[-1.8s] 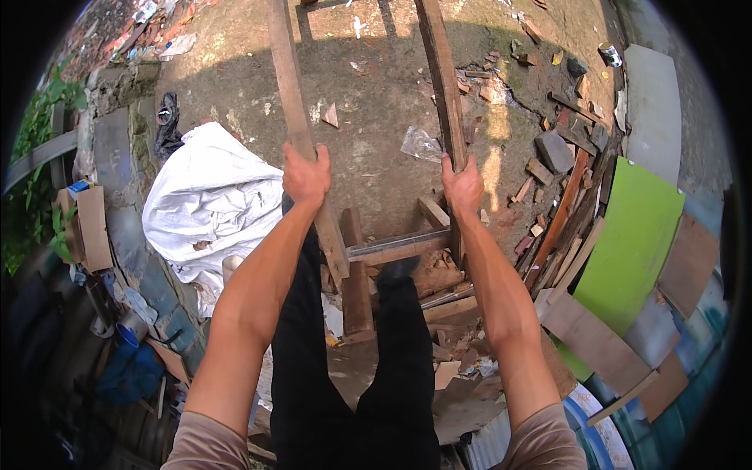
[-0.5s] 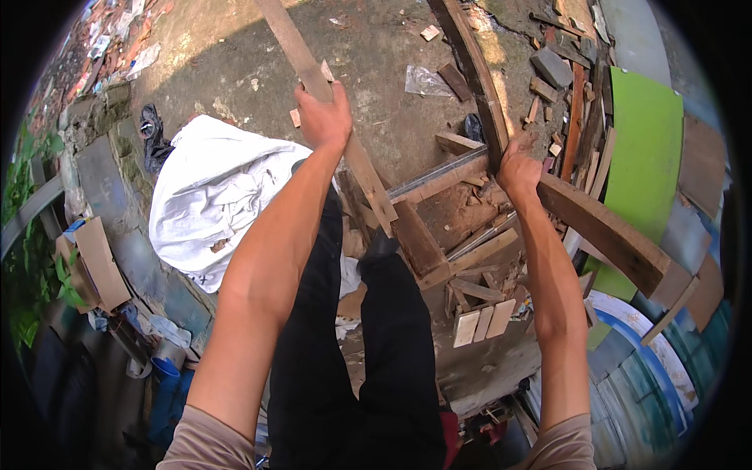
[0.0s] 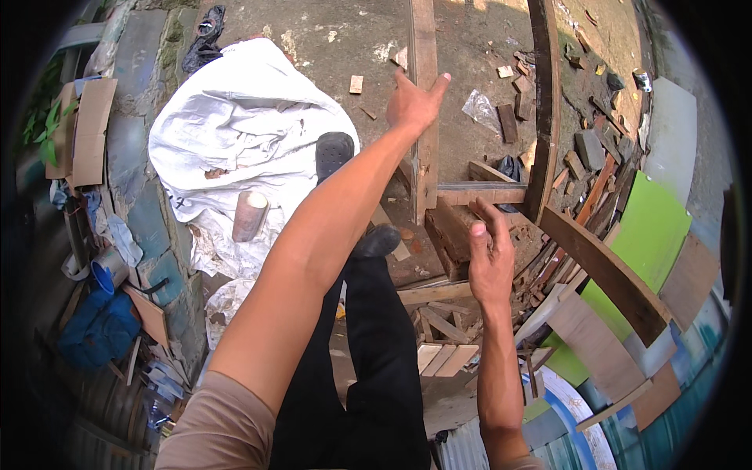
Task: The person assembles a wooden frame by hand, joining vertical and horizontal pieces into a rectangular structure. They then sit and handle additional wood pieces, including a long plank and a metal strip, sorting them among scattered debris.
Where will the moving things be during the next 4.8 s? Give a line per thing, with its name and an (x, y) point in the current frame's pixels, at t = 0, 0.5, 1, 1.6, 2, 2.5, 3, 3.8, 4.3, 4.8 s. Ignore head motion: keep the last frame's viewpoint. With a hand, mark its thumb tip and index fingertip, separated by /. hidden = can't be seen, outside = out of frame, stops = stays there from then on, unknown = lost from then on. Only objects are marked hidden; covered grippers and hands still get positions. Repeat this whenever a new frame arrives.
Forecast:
wooden frame with legs: (482, 106) (483, 92) (488, 77) (483, 47) (485, 49) (504, 39) (518, 26) (491, 7) outside outside
left hand: (449, 79)/(400, 76) (448, 84)/(413, 85) (445, 85)/(411, 85) (444, 86)/(411, 85) (445, 90)/(411, 89) (435, 90)/(407, 89) (428, 90)/(402, 93) (425, 20)/(385, 4) (419, 23)/(385, 9) (419, 23)/(384, 10)
right hand: (476, 217)/(486, 199) (472, 219)/(482, 211) (463, 216)/(476, 210) (460, 216)/(469, 213) (459, 217)/(469, 215) (449, 218)/(459, 216) (441, 219)/(453, 217) (530, 94)/(544, 101) (531, 96)/(544, 105) (530, 97)/(541, 108)

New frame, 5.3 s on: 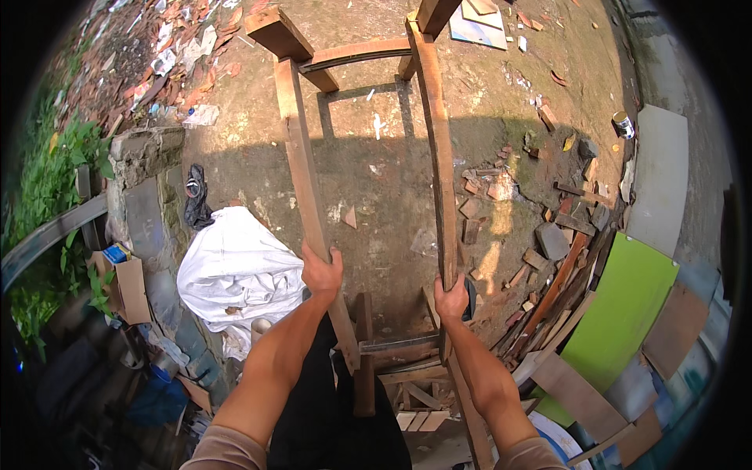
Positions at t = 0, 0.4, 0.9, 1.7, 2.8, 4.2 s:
wooden frame with legs: (376, 200) (376, 200) (388, 258) (403, 338) (391, 317) (382, 287)
left hand: (333, 249)/(305, 237) (333, 249)/(305, 239) (336, 234)/(299, 219) (336, 410)/(321, 405) (348, 391)/(332, 376) (364, 389)/(352, 365)
right hand: (439, 276)/(455, 276) (438, 276)/(453, 275) (422, 291)/(457, 288) (388, 445)/(374, 441) (470, 428)/(494, 415) (471, 444)/(494, 425)

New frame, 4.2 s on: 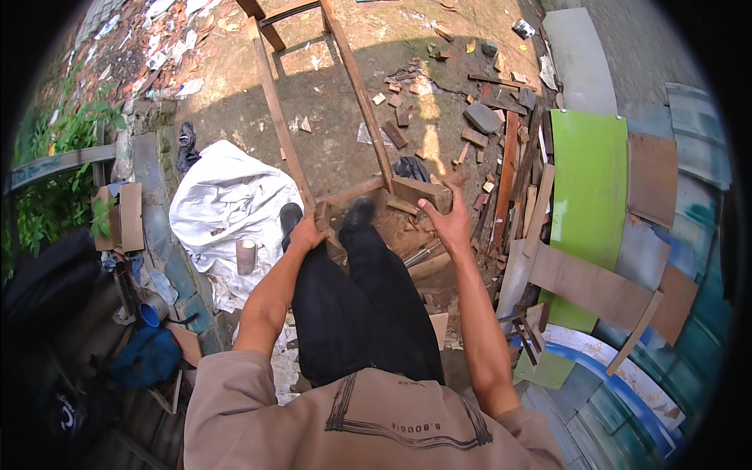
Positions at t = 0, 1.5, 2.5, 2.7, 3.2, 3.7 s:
left hand: (330, 232)/(316, 211) (316, 298)/(309, 286) (353, 313)/(329, 307) (371, 303)/(351, 298) (408, 301)/(391, 295) (440, 281)/(424, 274)
right hand: (430, 199)/(449, 183) (368, 324)/(373, 319) (361, 347)/(360, 339) (373, 342)/(372, 335) (392, 333)/(391, 325) (454, 330)/(455, 324)

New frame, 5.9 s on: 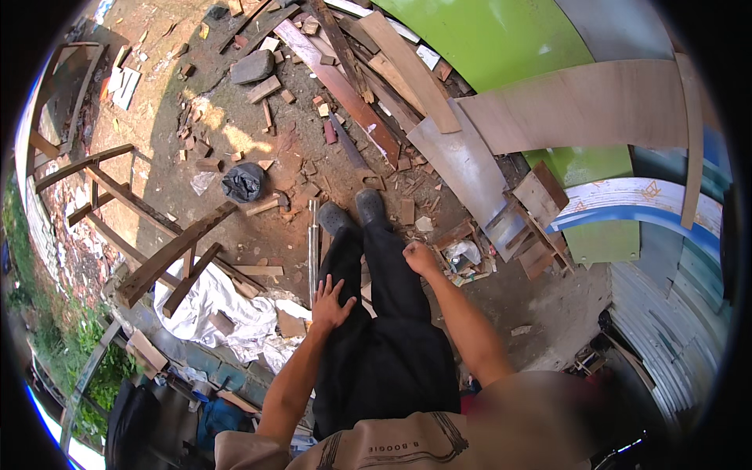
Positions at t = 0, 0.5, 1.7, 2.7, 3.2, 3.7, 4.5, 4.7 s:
thin grey tapered sheet: (466, 170) (466, 170) (473, 155) (483, 176) (447, 196) (491, 204) (493, 205) (500, 197)
left hand: (355, 300)/(340, 279) (349, 284)/(340, 269) (394, 203)/(388, 183) (391, 218)/(384, 194) (388, 207)/(378, 181) (399, 204)/(391, 174) (390, 202)/(380, 174) (378, 202)/(368, 177)
right hand: (403, 251)/(407, 250) (400, 234)/(401, 235) (473, 169)/(470, 167) (476, 161)/(473, 161) (447, 210)/(449, 208) (498, 216)/(492, 211) (494, 187)/(487, 190) (502, 182)/(491, 183)

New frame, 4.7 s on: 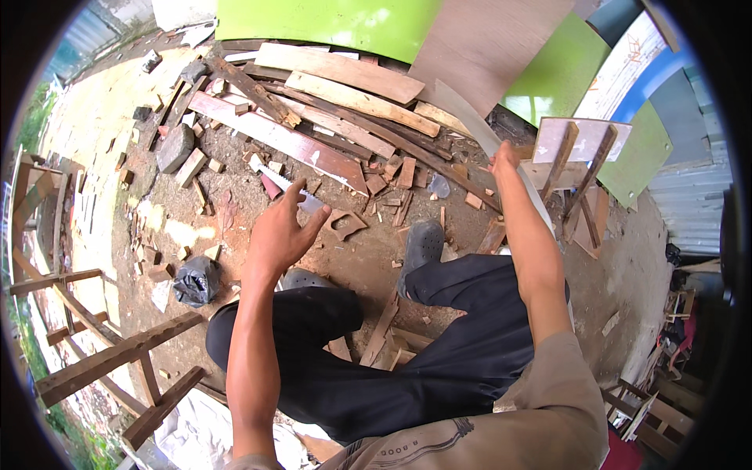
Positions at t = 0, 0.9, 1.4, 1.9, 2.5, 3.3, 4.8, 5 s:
thin grey tapered sheet: (511, 164) (471, 170) stops
long dark wooden stick: (385, 135) (344, 121) (332, 121) (319, 128) (321, 140) (307, 141) (297, 120) (255, 131)
left hand: (323, 211)/(296, 182) (310, 243)/(286, 213) (309, 246)/(283, 217) (323, 247)/(298, 217) (340, 248)/(318, 219) (344, 248)/(322, 220) (318, 207)/(286, 192) (237, 169)/(253, 169)
right hand: (501, 138)/(490, 151) (410, 143)/(442, 134) (402, 147)/(422, 141) (389, 175)/(406, 166) (372, 221)/(381, 209) (376, 223)/(385, 207) (405, 209)/(416, 211) (432, 207)/(443, 195)

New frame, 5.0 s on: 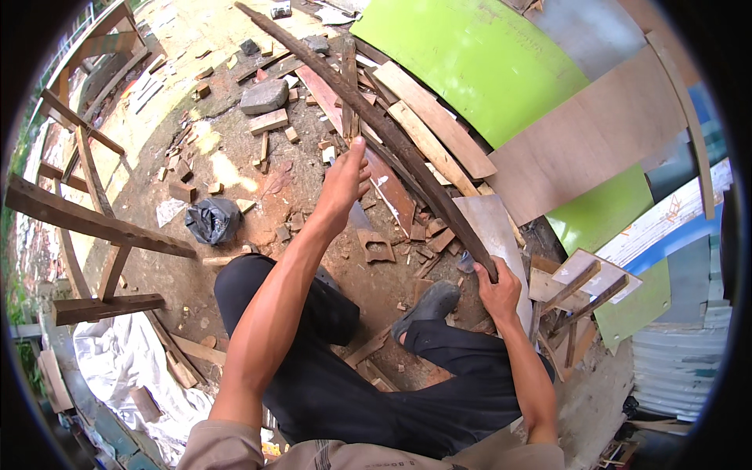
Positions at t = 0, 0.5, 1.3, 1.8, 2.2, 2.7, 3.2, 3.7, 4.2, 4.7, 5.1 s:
long dark wooden stick: (382, 127) (317, 170) (297, 167) (376, 149) (408, 141) (371, 173) stops
pale yellowish rough plank: (435, 147) (435, 147) (435, 147) (435, 147) (435, 147) (435, 147) (428, 141) (414, 140) (424, 141) (424, 141) hidden
wide light-brown plank: (437, 117) (437, 117) (437, 117) (437, 117) (437, 117) (437, 117) (437, 117) (437, 117) (442, 122) (426, 121) (436, 162)
left hand: (363, 145)/(358, 155) (269, 158)/(324, 162) (260, 154)/(313, 169) (336, 147)/(342, 157) (353, 155)/(360, 176) (359, 178)/(360, 197) (351, 201)/(346, 213) (361, 202)/(355, 211) (358, 210)/(350, 217) (368, 209)/(356, 216) (380, 203)/(367, 211)
right hand: (478, 267)/(490, 262) (450, 287)/(473, 267) (424, 295)/(446, 290) (440, 274)/(455, 283) (439, 228)/(451, 240) (442, 205)/(451, 195) (448, 187)/(469, 178) (430, 189)/(437, 186) (486, 169)/(495, 187) (459, 185)/(459, 172) (450, 216)/(445, 200)

